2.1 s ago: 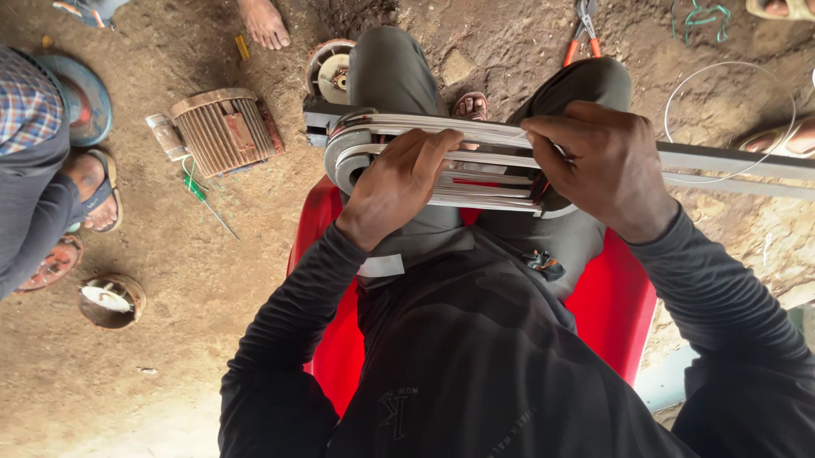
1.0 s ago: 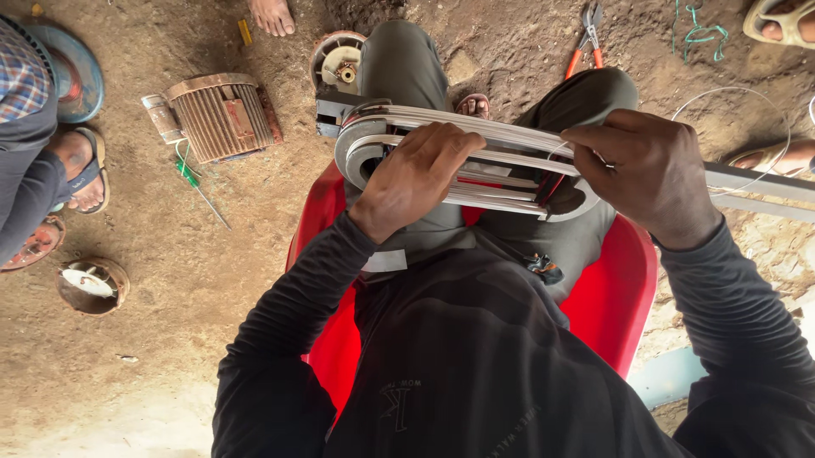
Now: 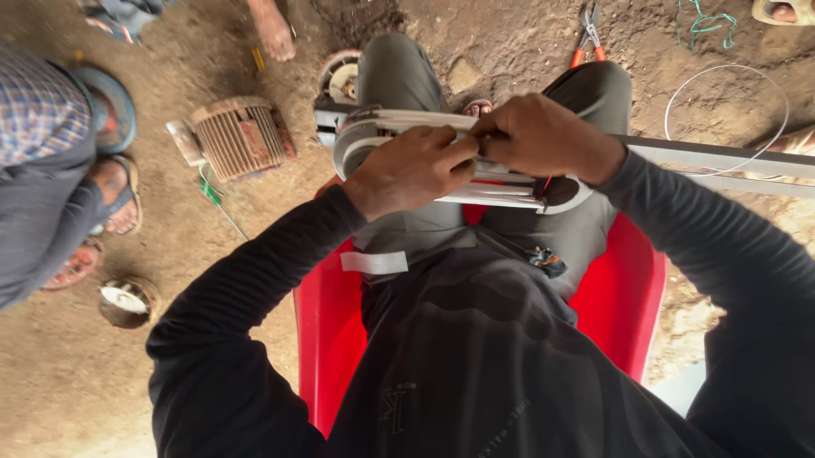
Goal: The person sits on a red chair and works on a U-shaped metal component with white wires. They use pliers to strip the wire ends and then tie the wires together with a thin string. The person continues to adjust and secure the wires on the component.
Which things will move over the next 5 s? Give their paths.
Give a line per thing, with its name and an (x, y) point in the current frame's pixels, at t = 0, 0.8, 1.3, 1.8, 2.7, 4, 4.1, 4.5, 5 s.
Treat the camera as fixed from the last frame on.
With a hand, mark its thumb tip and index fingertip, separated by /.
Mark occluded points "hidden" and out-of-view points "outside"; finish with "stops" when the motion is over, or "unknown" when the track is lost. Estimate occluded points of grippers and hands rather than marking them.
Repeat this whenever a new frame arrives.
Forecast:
thin white tie wire: (467, 147) (473, 149) (467, 159) (485, 154) (479, 160) (498, 156) (499, 172) (484, 172) (489, 161)
left hand: (449, 173)/(466, 159) (462, 140)/(457, 131) (449, 175)/(476, 157) (466, 179)/(471, 173) (480, 161)/(489, 143) (483, 156)/(479, 151) (478, 142)/(468, 141) (485, 167)/(484, 164) (494, 140)/(489, 140)
right hand: (482, 147)/(471, 141) (486, 173)/(475, 152) (473, 156)/(471, 160) (511, 145)/(501, 134) (497, 188)/(487, 178) (506, 165)/(509, 163) (498, 177)/(508, 180) (499, 186)/(492, 202) (476, 206)/(491, 209)

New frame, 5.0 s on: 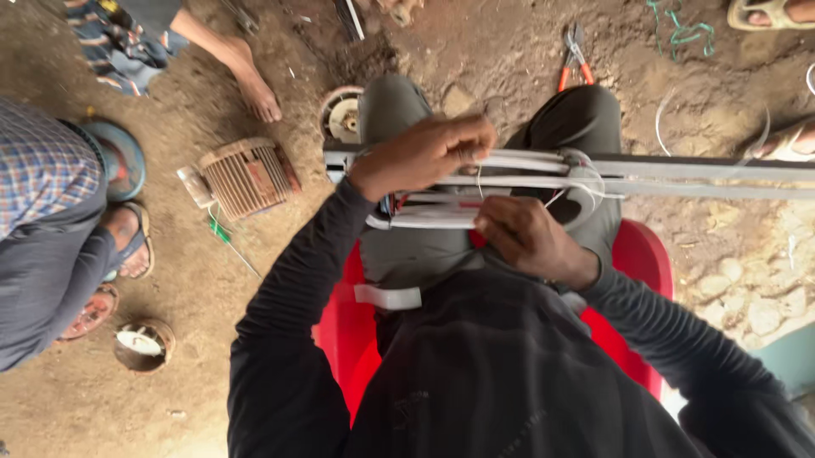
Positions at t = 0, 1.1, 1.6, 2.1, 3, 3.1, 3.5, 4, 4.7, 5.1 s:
metal winding frame with white wire coils: (474, 186) (474, 185) (473, 185) (472, 187) (472, 186) (469, 186) (468, 185) (472, 183) (444, 217) (383, 328)
orange-handled cutting pliers: (573, 53) (573, 53) (573, 53) (573, 53) (573, 53) (573, 53) (573, 53) (573, 53) (573, 53) (579, 71)
thin white tie wire: (481, 182) (485, 158) (487, 161) (496, 169) (474, 173) (471, 173) (474, 175) (477, 174) hidden hidden
left hand: (484, 162)/(480, 163) (477, 187)/(469, 165) (475, 186)/(484, 182) (471, 180)/(471, 173) (470, 167)/(474, 159) (469, 175)/(469, 166) (467, 175)/(463, 168) (455, 187)/(444, 178) (437, 206)/(452, 195) (382, 347)/(393, 323)
right hand: (474, 226)/(488, 228) (491, 156)/(501, 154) (493, 150)/(502, 150) (488, 236)/(493, 225) (476, 178)/(484, 171) (475, 179)/(485, 171) (476, 176)/(487, 169) (491, 174)/(505, 174) (625, 26)/(633, 27) (574, 111)/(584, 112)

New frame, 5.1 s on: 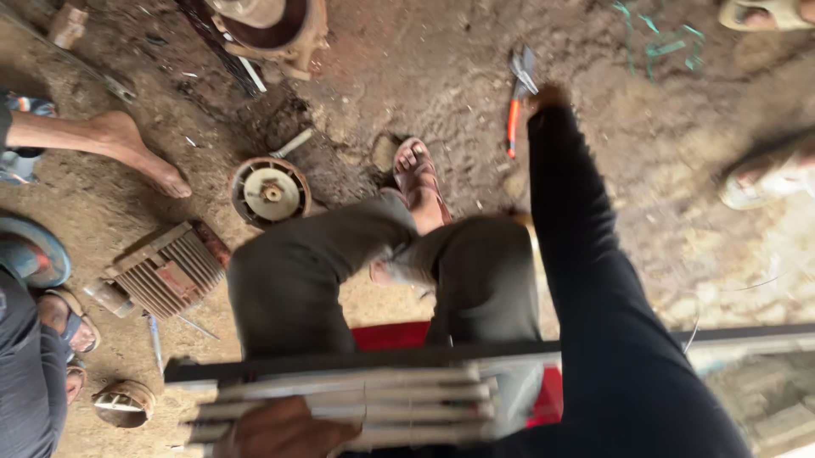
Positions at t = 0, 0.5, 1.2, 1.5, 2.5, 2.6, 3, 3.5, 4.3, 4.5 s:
metal winding frame with white wire coils: (350, 401) (357, 391) (391, 265) (381, 261) (382, 266) (382, 266) (392, 260) (392, 260) (375, 247) (371, 267)
orange-handled cutting pliers: (523, 84) (533, 92) (637, 247) (520, 344) (416, 287) (422, 280) (510, 353) (467, 348) stops
thin white tie wire: hidden hidden (390, 282) (384, 270) (383, 238) (385, 235) (381, 220) (410, 219) (364, 220) (369, 259)
left hand: (338, 447)/(347, 420) (327, 431)/(339, 389) (394, 276)/(380, 263) (387, 264)/(374, 240) (391, 249)/(359, 232) (395, 244)/(360, 230) (366, 207)/(348, 201) (366, 209)/(362, 193) (346, 211)/(323, 198) (346, 256)/(325, 237)
right hand: (525, 123)/(537, 122) (515, 122)/(527, 121) (620, 383)/(614, 325) (525, 441)/(511, 377) (449, 368)/(423, 324) (454, 360)/(432, 320) (548, 443)/(534, 384) (510, 350)/(511, 321) (444, 287)/(439, 218) (392, 274)/(383, 195)

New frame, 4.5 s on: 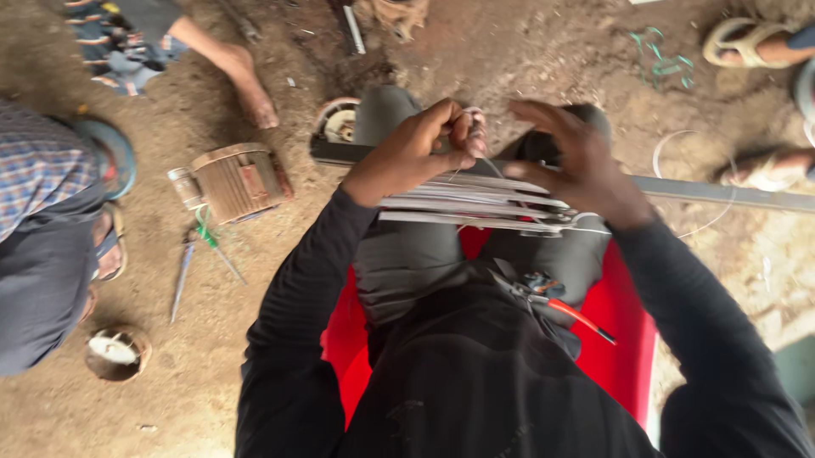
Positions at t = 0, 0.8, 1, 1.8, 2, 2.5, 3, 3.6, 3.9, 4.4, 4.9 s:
metal winding frame with white wire coils: (465, 195) (460, 192) (463, 199) (450, 193) (448, 192) (457, 188) (459, 191) stops
thin white tie wire: (490, 165) hidden hidden hidden hidden hidden hidden (462, 198) hidden hidden hidden
left hand: (471, 159)/(453, 140) (482, 176)/(472, 163) (470, 197)/(457, 187) (421, 217)/(417, 201) (426, 210)/(421, 197) (443, 205)/(459, 195) (462, 212)/(458, 199) (458, 186)/(456, 176) (464, 212)/(454, 197) (449, 212)/(439, 202) (462, 221)/(466, 215)
right hand: (510, 181)/(518, 107) (745, 323)/(744, 326) (694, 312)/(703, 299) (475, 207)/(475, 198) (458, 208)/(459, 200) (469, 204)/(465, 199) (482, 197)/(480, 193) (482, 225)/(464, 204) (469, 220)/(470, 213) (468, 189)/(470, 189) (483, 217)/(481, 208)

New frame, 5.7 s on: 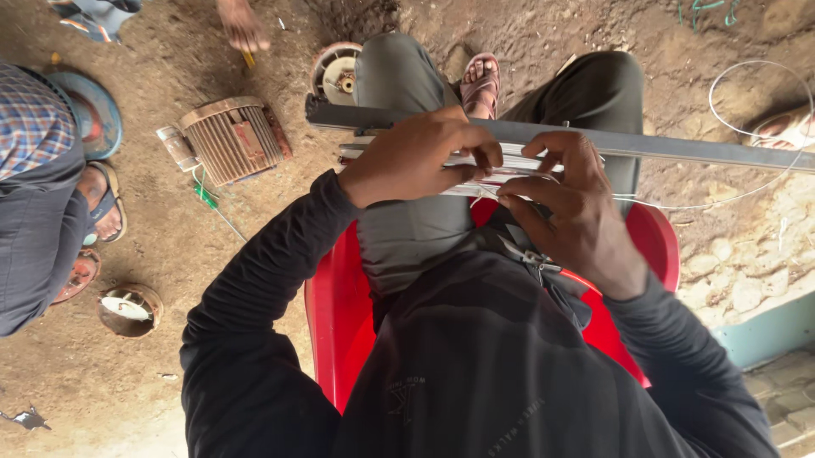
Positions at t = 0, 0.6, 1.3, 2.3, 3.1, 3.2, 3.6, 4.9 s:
thin white tie wire: (490, 186) (492, 154) (484, 171) (491, 160) (495, 198) (496, 203) (482, 213) (485, 161)
left hand: (477, 182)/(490, 165) (476, 176)/(477, 154) (486, 157)/(474, 147) (487, 169)/(476, 141) (484, 168)/(481, 160) (475, 186)/(472, 176) (484, 177)/(479, 176) (479, 172)/(470, 154)
right hand: (506, 206)/(507, 192) (497, 155)/(503, 146) (496, 178)/(495, 173) (500, 164)/(501, 163) (500, 226)/(499, 225) (514, 202)/(497, 218) (492, 217)/(497, 224) (496, 139)/(500, 128)

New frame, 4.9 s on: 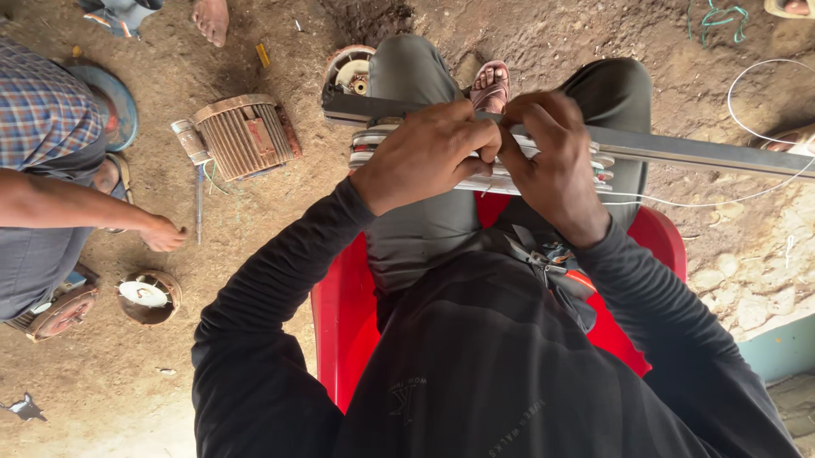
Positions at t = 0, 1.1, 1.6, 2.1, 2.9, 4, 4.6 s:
orange-handled cutting pliers: (551, 266) (551, 266) (551, 266) (551, 266) (551, 266) (551, 266) (552, 283)
thin white tie wire: (494, 159) (490, 169) (486, 165) (488, 162) (491, 162) (510, 132) hidden
left hand: (488, 170)/(480, 152) (475, 171)/(480, 153) (477, 170)/(477, 154) (482, 173)/(480, 154) (481, 171)/(476, 159) (474, 152)/(482, 148) (514, 173)/(518, 127)
right hand: (506, 138)/(511, 127) (497, 221)/(503, 191) (486, 174)/(495, 163) (484, 175)/(497, 164) (494, 170)/(506, 163) (554, 192)/(570, 176) (585, 322)/(600, 308)

